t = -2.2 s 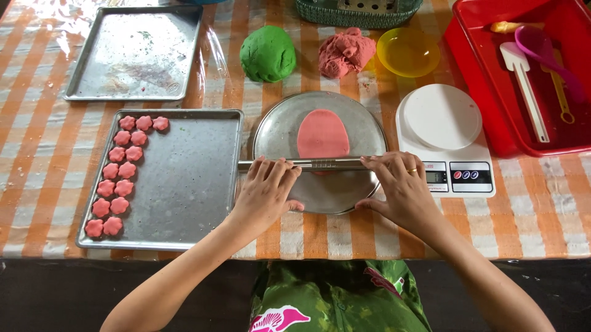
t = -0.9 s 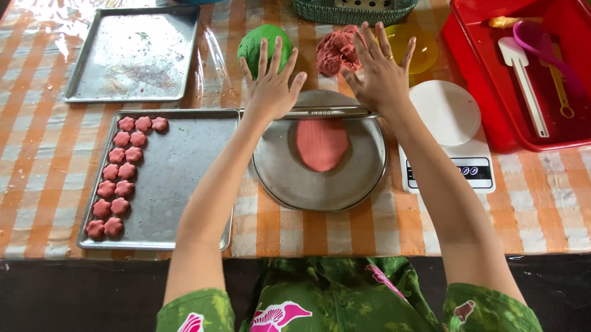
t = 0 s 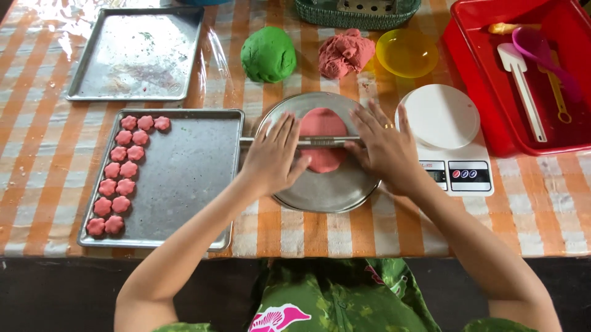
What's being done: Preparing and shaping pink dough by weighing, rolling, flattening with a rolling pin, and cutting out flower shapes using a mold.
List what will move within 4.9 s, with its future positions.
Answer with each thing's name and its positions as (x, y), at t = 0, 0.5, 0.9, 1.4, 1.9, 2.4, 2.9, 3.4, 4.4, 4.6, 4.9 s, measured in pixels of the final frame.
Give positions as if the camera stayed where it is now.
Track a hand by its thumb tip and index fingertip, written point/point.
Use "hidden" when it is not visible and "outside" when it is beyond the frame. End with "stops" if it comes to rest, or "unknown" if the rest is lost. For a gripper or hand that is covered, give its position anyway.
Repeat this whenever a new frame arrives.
steel rolling pin: (321, 142) (323, 155) (320, 127) (320, 105) (319, 95) (318, 100) (320, 125) (321, 147) (320, 92) (321, 95) (321, 108)
round metal plate: (319, 152) (319, 152) (316, 134) (318, 133) (318, 133) (318, 133) (318, 133) (318, 133) (318, 133) (318, 133) (320, 143)
flattened pink dough sheet: (322, 139) (322, 139) (321, 121) stops
left hand: (311, 160)/(299, 124) (312, 202)/(299, 157) (314, 144)/(297, 109) (304, 72)/(300, 47) (291, 40)/(286, 29) (301, 67)/(300, 46) (302, 133)/(295, 107) (305, 196)/(295, 143) (289, 103)/(294, 89) (306, 125)/(296, 88) (302, 172)/(294, 104)
right hand: (347, 145)/(351, 113) (351, 184)/(362, 144) (346, 131)/(354, 102) (338, 84)/(352, 44) (348, 44)/(363, 11) (339, 70)/(354, 33) (348, 133)/(351, 105) (350, 189)/(355, 142) (363, 101)/(360, 83) (348, 114)/(356, 84) (344, 162)/(359, 97)

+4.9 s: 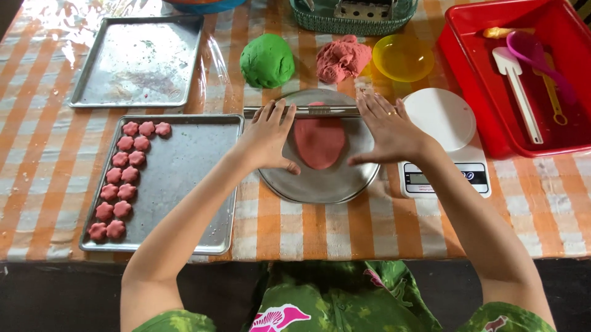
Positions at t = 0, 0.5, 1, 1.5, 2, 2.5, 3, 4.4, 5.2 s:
steel rolling pin: (319, 112) (320, 123) (320, 133) (320, 142) (321, 151) (321, 157) (323, 163) (499, 79) (468, 43)
round metal plate: (319, 146) (319, 146) (318, 152) (319, 152) (317, 153) (317, 153) (317, 153) (320, 161) (322, 165)
left hand: (302, 174)/(292, 107) (298, 172)/(288, 117) (296, 204)/(289, 130) (292, 202)/(288, 138) (294, 202)/(281, 147) (292, 201)/(283, 158) (288, 209)/(285, 169) (324, 233)/(304, 189) (316, 230)/(306, 195)
right hand: (343, 164)/(357, 100) (352, 174)/(355, 113) (356, 196)/(359, 124) (359, 200)/(362, 135) (360, 197)/(365, 146) (360, 196)/(371, 157) (364, 194)/(367, 154) (518, 117)/(523, 117) (379, 9)/outside

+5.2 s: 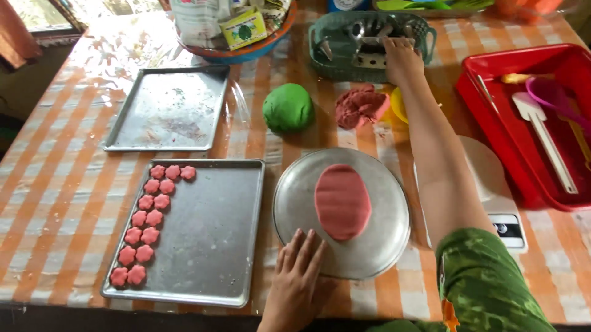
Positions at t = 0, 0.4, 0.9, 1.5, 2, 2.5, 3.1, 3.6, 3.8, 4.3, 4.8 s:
metal flower cutter with black handle: (377, 35) (377, 21) (343, 194) (337, 201) (345, 202) (366, 194) (336, 205) (336, 201) (336, 201) (337, 205) (340, 217)
left hand: (335, 281)/(324, 243) (330, 282)/(322, 244) (333, 278)/(322, 241) (334, 279)/(324, 242) (335, 296)/(338, 263) (325, 272)/(326, 246) (320, 266)/(322, 247) (340, 265)/(345, 247) (386, 234)/(380, 235) (365, 215)/(367, 222) (361, 200)/(370, 204)
right hand: (392, 59)/(386, 36) (403, 40)/(399, 20) (358, 183)/(352, 180) (342, 190)/(340, 189) (359, 150)/(360, 159) (371, 159)/(364, 149) (336, 173)/(330, 166) (345, 142)/(342, 136) (321, 130)/(314, 134) (302, 149)/(313, 157) (306, 143)/(312, 144)

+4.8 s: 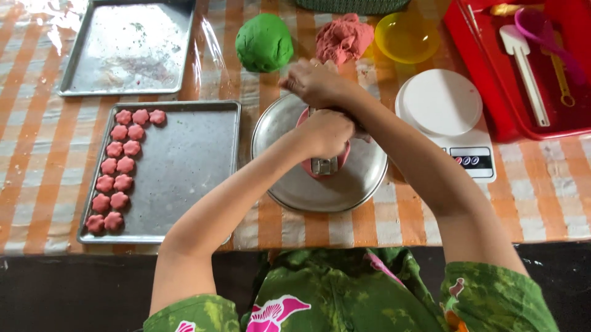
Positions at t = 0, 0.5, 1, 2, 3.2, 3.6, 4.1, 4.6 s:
flattened pink dough sheet: (311, 148) (311, 148) (311, 148) (344, 146) (301, 125) (301, 125) (302, 122) (305, 108)
metal flower cutter with black handle: (323, 148) (322, 131) (324, 148) (324, 150) (322, 139) (316, 138) stops
left hand: (344, 138)/(354, 142) (336, 107)/(371, 85) (334, 114)/(350, 70) (334, 111)/(351, 89) (336, 124)/(349, 130) (345, 126)/(346, 141) stops
right hand: (287, 79)/(295, 82) (376, 132)/(373, 122) (345, 137)/(341, 124) (337, 157)/(342, 132) (343, 83)/(336, 72) (339, 112)/(328, 101) (343, 112)/(332, 103) (320, 34)/(307, 37)

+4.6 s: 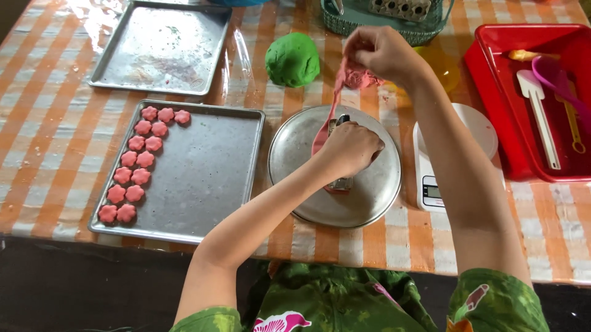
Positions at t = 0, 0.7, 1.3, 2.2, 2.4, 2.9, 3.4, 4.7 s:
flattened pink dough sheet: (328, 126) (326, 147) (326, 147) (322, 159) (320, 159) (318, 179) (373, 130) (379, 63)
left hand: (366, 148)/(362, 161) (363, 149)/(359, 156) (369, 150)/(365, 163) (321, 153)/(326, 128) (322, 143)/(324, 130) (304, 184)/(307, 188) (363, 107)/(378, 112) (364, 60)/(369, 39)
right hand: (353, 60)/(341, 61) outside/(358, 6) (367, 113)/(351, 110) (374, 133)/(343, 136) (373, 133)/(343, 136) (373, 134)/(343, 134) (371, 139)/(352, 136) (378, 135)/(338, 132)

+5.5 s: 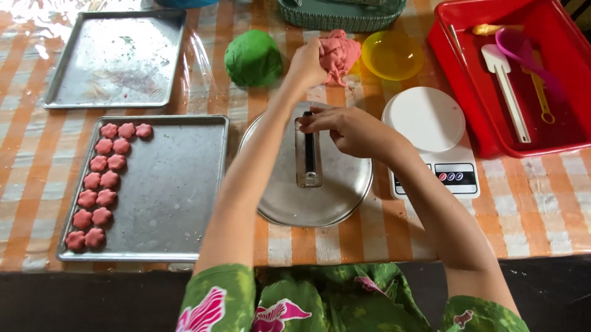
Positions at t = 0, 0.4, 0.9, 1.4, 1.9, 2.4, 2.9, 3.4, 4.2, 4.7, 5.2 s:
round metal plate: (306, 164) (308, 166) (312, 183) stops
metal flower cutter with black handle: (308, 150) (310, 153) (315, 170) (318, 174) (321, 158) (340, 164) (368, 172) (377, 196) (395, 194) (389, 204) (361, 202)
left hand: (328, 75)/(322, 52) (285, 156)/(282, 126) (306, 214)/(292, 181) (333, 241)/(298, 183) (331, 241)/(299, 184) (332, 239)/(299, 182) (324, 207)/(313, 168) (346, 188)/(334, 156) (332, 67)/(332, 77) (349, 141)/(356, 136) (342, 173)/(342, 172)
right hand: (345, 134)/(302, 131) (326, 150)/(292, 133) (308, 166)/(297, 160) (308, 172)/(304, 167) (318, 158)/(312, 159) (330, 158)/(320, 147) (360, 151)/(347, 158) (372, 177)/(362, 185) (393, 188)/(384, 184) (389, 207)/(381, 203) (359, 202)/(355, 204)

